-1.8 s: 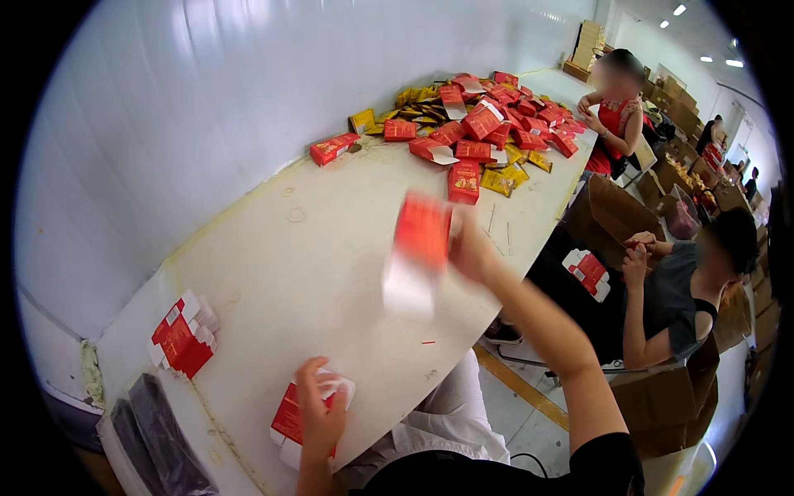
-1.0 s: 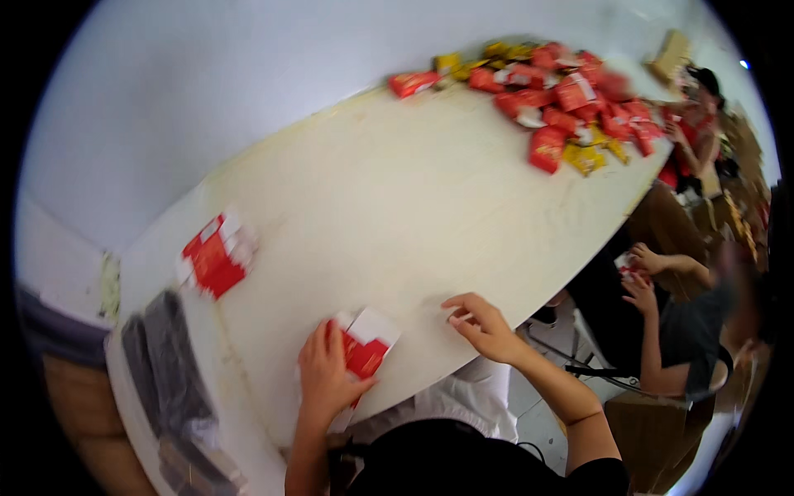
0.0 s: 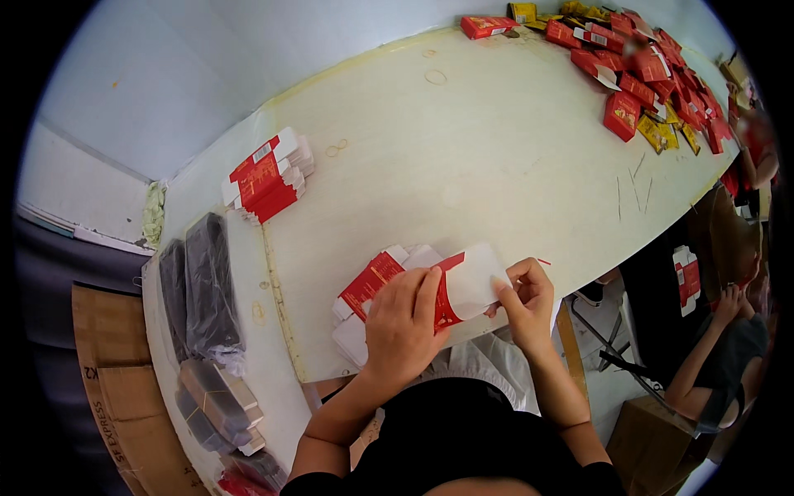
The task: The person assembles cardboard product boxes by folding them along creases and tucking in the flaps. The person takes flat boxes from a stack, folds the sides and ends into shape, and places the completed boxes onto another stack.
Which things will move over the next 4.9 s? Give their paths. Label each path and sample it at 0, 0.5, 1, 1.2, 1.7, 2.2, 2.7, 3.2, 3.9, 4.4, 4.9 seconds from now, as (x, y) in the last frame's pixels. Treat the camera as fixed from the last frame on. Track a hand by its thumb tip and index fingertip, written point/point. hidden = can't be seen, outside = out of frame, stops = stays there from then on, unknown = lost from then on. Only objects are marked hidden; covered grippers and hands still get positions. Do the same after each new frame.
red cardboard product box: (447, 291) (477, 316) (470, 325) (474, 328) (477, 329) (476, 326) (475, 326) (475, 346) (495, 235) (596, 52) (596, 52)
red cardboard product box: (376, 291) (376, 291) (376, 291) (376, 291) (376, 291) (376, 291) (376, 291) (376, 291) (376, 291) (399, 293) (390, 286)
left hand: (441, 320)/(434, 267) (477, 347)/(480, 276) (477, 350)/(468, 292) (482, 350)/(471, 298) (484, 345)/(476, 293) (486, 345)/(464, 259) (484, 343)/(465, 260) (478, 321)/(487, 301) (423, 275)/(415, 248) (411, 329)/(380, 263) (409, 326)/(367, 257)
right hand: (498, 283)/(503, 280) (518, 286)/(487, 258) (482, 305)/(476, 275) (482, 305)/(475, 277) (484, 313)/(481, 277) (487, 323)/(476, 289) (487, 324)/(478, 289) (503, 316)/(491, 305) (537, 182)/(524, 188) (503, 221)/(499, 205) (442, 280)/(448, 246)

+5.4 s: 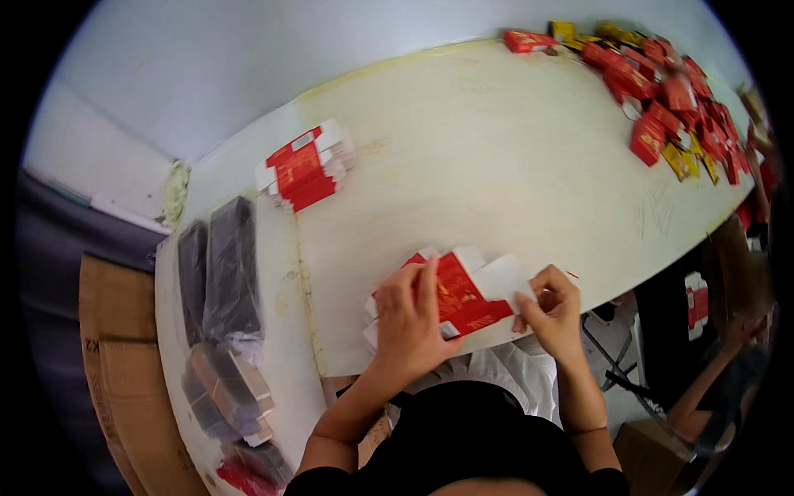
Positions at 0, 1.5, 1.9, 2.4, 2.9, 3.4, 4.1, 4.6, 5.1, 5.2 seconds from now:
red cardboard product box: (462, 298) (495, 322) (495, 318) (502, 324) (495, 319) (497, 328) (508, 319) hidden hidden hidden
red cardboard product box: (395, 291) (395, 291) (395, 291) (395, 291) (395, 291) (395, 291) (395, 291) (395, 291) (462, 282) (463, 289)
left hand: (460, 328)/(435, 259) (505, 354)/(495, 288) (505, 346)/(486, 276) (506, 354)/(494, 266) (501, 345)/(491, 265) (502, 328)/(510, 276) (466, 282)/(464, 254) (439, 307)/(419, 245) (458, 323)/(453, 252) (466, 329)/(462, 257)
right hand: (518, 296)/(526, 296) (513, 324)/(502, 264) (503, 334)/(498, 271) (514, 318)/(505, 277) (495, 330)/(498, 279) (508, 312)/(505, 283) (520, 260)/(522, 269) (627, 136)/(622, 136) (498, 277)/(490, 259) (496, 285)/(488, 279)

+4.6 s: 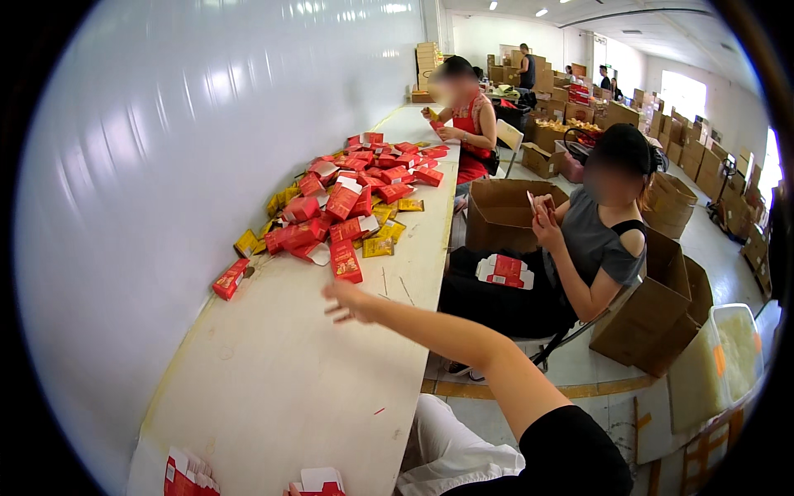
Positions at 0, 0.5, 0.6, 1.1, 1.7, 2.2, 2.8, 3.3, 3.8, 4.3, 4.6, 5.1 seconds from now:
red cardboard product box: (318, 487) (325, 485) (328, 488) (347, 480) (354, 483) outside outside outside outside outside outside (341, 492)
left hand: outside/(291, 486) outside/(290, 481) outside/(296, 480) (364, 490)/(328, 471) (393, 495)/(328, 462) (391, 493)/(358, 473) outside/(357, 476) (411, 494)/(375, 470) (413, 494)/(372, 465) (395, 486)/(365, 463) (370, 484)/(360, 475) (351, 481)/(355, 477)
right hand: (319, 291)/(321, 291) (334, 466)/(323, 459) (337, 471)/(331, 471) (361, 459)/(348, 447) (362, 444)/(345, 442) (355, 475)/(333, 465) outside/(351, 469) (381, 489)/(374, 489) (378, 480)/(359, 473) (380, 488)/(359, 472) (378, 459)/(359, 451) (376, 459)/(370, 466)

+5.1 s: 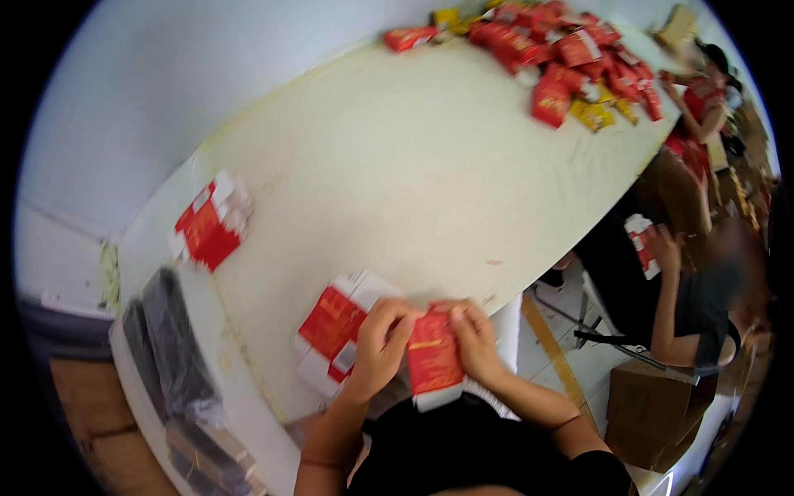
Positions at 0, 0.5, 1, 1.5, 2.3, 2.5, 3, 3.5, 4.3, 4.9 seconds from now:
red cardboard product box: (434, 355) (534, 47) (521, 78) stops
red cardboard product box: (340, 330) (340, 330) (358, 317) (370, 318) (411, 318) (422, 325) (425, 323) (421, 324) (430, 327) (419, 312)
left hand: (410, 318)/(417, 316) (367, 326)/(336, 283) (373, 349)/(339, 292) (387, 346)/(349, 286) (421, 348)/(403, 299) (428, 347)/(399, 289) (433, 346)/(418, 290) (435, 338)/(409, 280) (435, 334)/(411, 291) (430, 321)/(406, 288)
right hand: (451, 311)/(435, 313) (586, 84)/(558, 84) (486, 245)/(474, 241) (422, 299)/(421, 293) (456, 298)/(438, 268) (455, 298)/(437, 262) (438, 294)/(431, 258) (422, 331)/(420, 267) (438, 331)/(427, 275) (427, 331)/(430, 285)

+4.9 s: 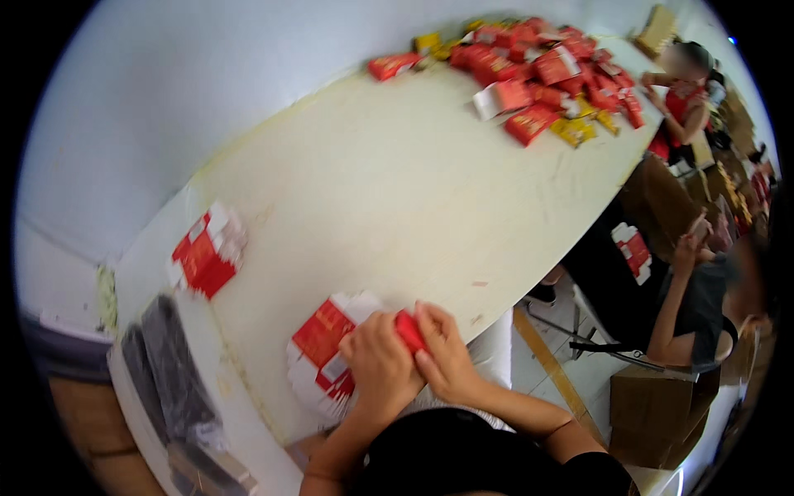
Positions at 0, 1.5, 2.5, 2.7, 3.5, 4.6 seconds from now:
red cardboard product box: (408, 335) (535, 99) stops
red cardboard product box: (331, 342) (384, 333) (408, 346) (412, 346) (436, 351) (468, 341)
left hand: (419, 342)/(394, 313) (396, 362)/(338, 307) (419, 366)/(412, 321) (426, 364)/(404, 307) (439, 361)/(420, 308) (465, 345)/(452, 292)
right hand: (416, 352)/(417, 308) (432, 323)/(425, 317) (421, 323)/(405, 302) (412, 346)/(402, 298) (436, 352)/(426, 302) (457, 357)/(481, 295)

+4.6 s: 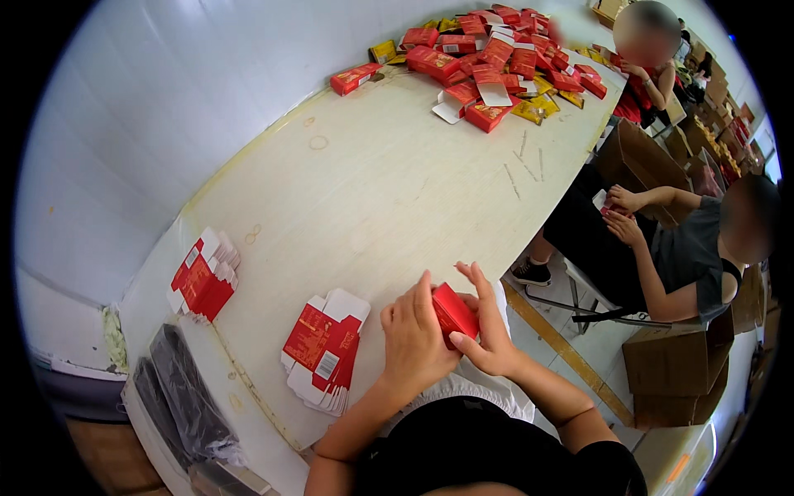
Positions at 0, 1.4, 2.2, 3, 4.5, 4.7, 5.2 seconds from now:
red cardboard product box: (324, 343) (362, 330) (438, 317) (454, 329) (463, 325) (451, 331) (428, 312)
left hand: (455, 324)/(430, 272) (382, 356)/(325, 299) (435, 345)/(433, 304) (465, 366)/(454, 299) (463, 342)/(450, 283) (454, 344)/(448, 289) (451, 329)/(401, 268)
right hand: (447, 335)/(459, 272) (443, 331)/(432, 308) (442, 314)/(443, 281) (471, 302)/(447, 278) (468, 327)/(460, 280) (452, 343)/(455, 291) (433, 298)/(412, 278)

